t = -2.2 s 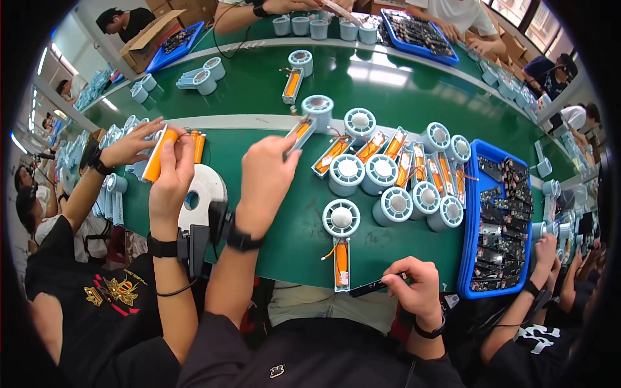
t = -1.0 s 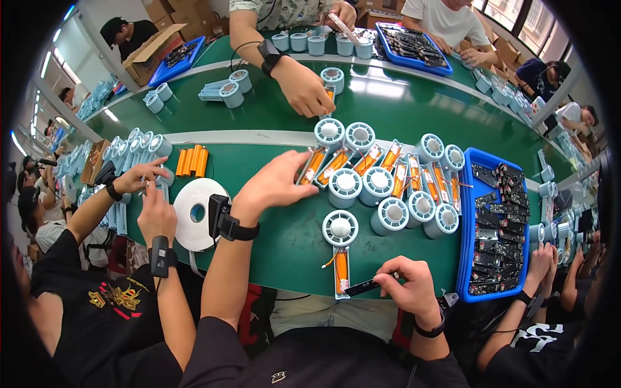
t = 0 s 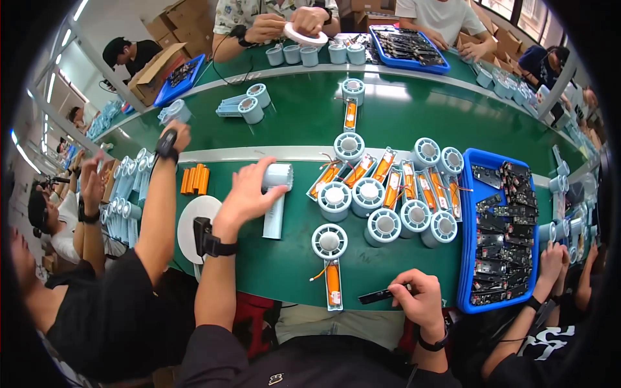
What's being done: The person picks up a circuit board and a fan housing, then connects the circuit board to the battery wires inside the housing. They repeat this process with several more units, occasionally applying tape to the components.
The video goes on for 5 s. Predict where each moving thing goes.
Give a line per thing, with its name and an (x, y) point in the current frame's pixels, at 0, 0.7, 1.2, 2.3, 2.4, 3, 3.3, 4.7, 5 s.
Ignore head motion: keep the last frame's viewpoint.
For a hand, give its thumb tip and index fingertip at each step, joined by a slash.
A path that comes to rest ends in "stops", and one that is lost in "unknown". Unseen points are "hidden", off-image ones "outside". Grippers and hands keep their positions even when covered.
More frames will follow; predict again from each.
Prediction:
light blue fan housing with orange battery: (276, 194) (309, 165) hidden (312, 162) stops
light blue fan housing with orange battery: (351, 101) (351, 101) (381, 82) (286, 171) stops
narrow black circuit board: (382, 295) (377, 292) (380, 291) (388, 283) (381, 292) (307, 270) (313, 268) (316, 277) (318, 283)
left hand: (283, 196)/(271, 161) (336, 141)/(334, 126) (373, 88)/(363, 76) (259, 177)/(276, 152) (272, 212)/(282, 187) (304, 275)/(302, 264) (322, 274)/(327, 248) (321, 281)/(328, 274) (320, 285)/(328, 277)
right hand: (391, 285)/(393, 286) (379, 286)/(385, 286) (384, 283)/(389, 284) (394, 278)/(400, 277) (386, 287)/(395, 282) (328, 279)/(326, 270) (332, 272)/(324, 260) (331, 279)/(336, 277) (334, 280)/(336, 275)

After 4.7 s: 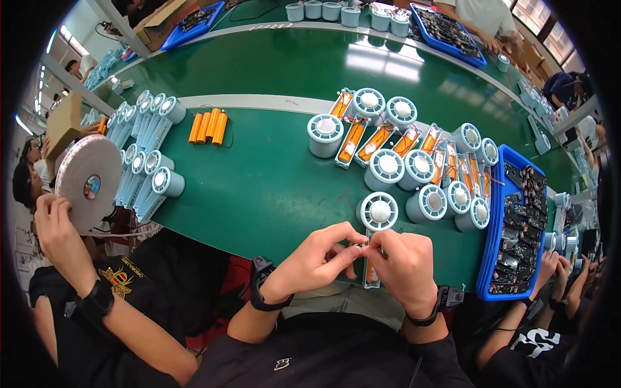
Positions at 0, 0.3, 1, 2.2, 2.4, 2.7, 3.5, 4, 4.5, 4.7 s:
narrow black circuit board: (351, 246) (355, 254) (345, 231) (358, 242) (356, 243) (365, 245) (362, 242) (360, 244) stops
left hand: (356, 252)/(363, 245) (357, 256)/(365, 248) (344, 238)/(355, 217) (354, 250)/(365, 226) (355, 247)/(363, 227) (359, 247)/(367, 229) (357, 251)/(367, 226) (358, 251)/(366, 226) (377, 245)/(373, 230) (378, 252)/(375, 237)
right hand: (366, 250)/(376, 248) (372, 251)/(379, 246) (376, 243)/(372, 234) (374, 242)/(371, 233) (368, 247)/(366, 236) (375, 246)/(372, 240) (376, 242)/(374, 235) (377, 238)/(371, 234) (393, 237)/(388, 229) (394, 238)/(389, 229)

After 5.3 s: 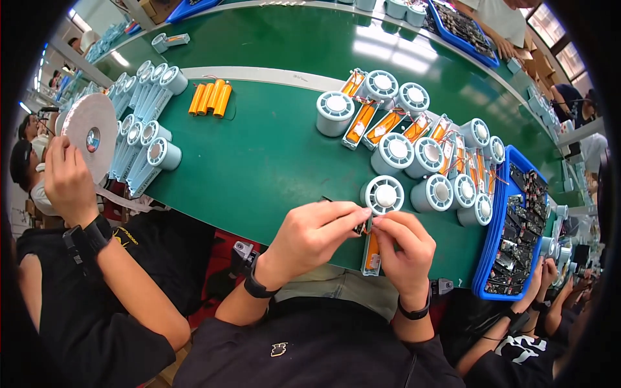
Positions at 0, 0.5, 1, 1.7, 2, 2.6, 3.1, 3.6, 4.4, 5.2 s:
light blue fan housing with orange battery: (379, 213) (379, 213) (379, 213) (379, 213) (379, 213) (379, 213) (379, 213) (386, 211) (399, 213) (390, 198)
narrow black circuit board: (355, 226) (374, 232) hidden hidden hidden (363, 232) (373, 233) (407, 256) (416, 228) (409, 248)
left hand: (351, 236)/(365, 213) (379, 239)/(383, 211) (397, 236)/(392, 223) (399, 237)/(394, 215) (397, 233)/(392, 215) (391, 238)/(387, 224) (389, 240)/(380, 227) (394, 231)/(396, 220) (410, 225)/(403, 218) (405, 210)/(403, 203)
right hand: (379, 227)/(378, 218) (393, 227)/(390, 218) (411, 217)/(408, 205) (412, 217)/(409, 207) (410, 215)/(407, 207) (403, 218)/(405, 216) (407, 220)/(416, 220) (405, 247)/(409, 242) (422, 224)/(420, 215) (409, 217)/(411, 205)

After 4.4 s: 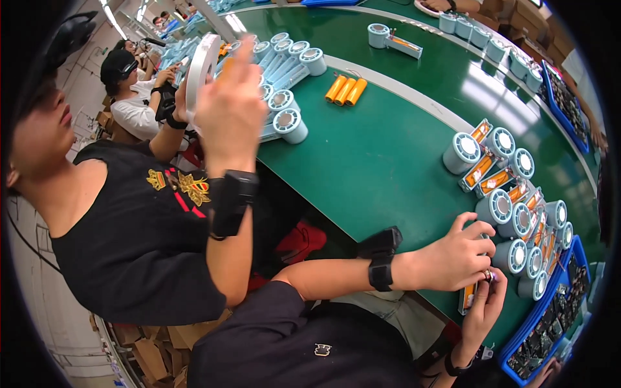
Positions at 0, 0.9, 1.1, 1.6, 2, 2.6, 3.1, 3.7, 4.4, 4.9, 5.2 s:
light blue fan housing with orange battery: (476, 262) (468, 253) (475, 264) (473, 256) (476, 267) (477, 266) (547, 165) (542, 157) (565, 183) stops
narrow black circuit board: (488, 279) (482, 284) (487, 288) (484, 278) (481, 286) (473, 282) (521, 225) (550, 169) (572, 199) stops
light blue fan housing with orange battery: (390, 40) (390, 40) (390, 40) (390, 40) (390, 40) (390, 40) (390, 40) (390, 40) (527, 6) (423, 249) (435, 241)
left hand: (481, 276)/(478, 268) (479, 262)/(480, 255) (476, 264)/(478, 257) (469, 259)/(475, 256) (471, 261)/(475, 256) (463, 263)/(469, 260) (536, 207)/(536, 214) (531, 157)/(534, 159) (530, 59)/(521, 45) (416, 264)/(436, 254) (422, 257)/(436, 261)
right hand: (488, 280)/(490, 271) (479, 270)/(484, 259) (480, 270)/(485, 260) (475, 269)/(485, 260) (469, 272)/(485, 259) (475, 284)/(477, 261) (473, 326)/(476, 272) (460, 299)/(471, 273) (478, 291)/(489, 270) (448, 304)/(464, 276) (525, 360)/(540, 348)

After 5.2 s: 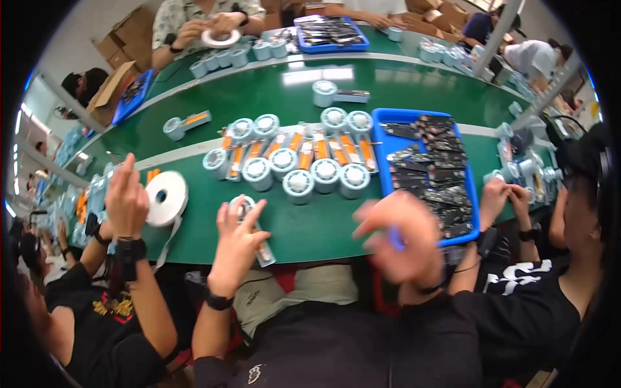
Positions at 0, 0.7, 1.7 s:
narrow black circuit board: hidden (417, 138) (235, 230)
left hand: (256, 242)/(267, 237) (234, 237)/(235, 226) (238, 224)/(246, 220)
right hand: (375, 237)/(362, 220) (423, 136)/(418, 123) (268, 244)/(248, 230)

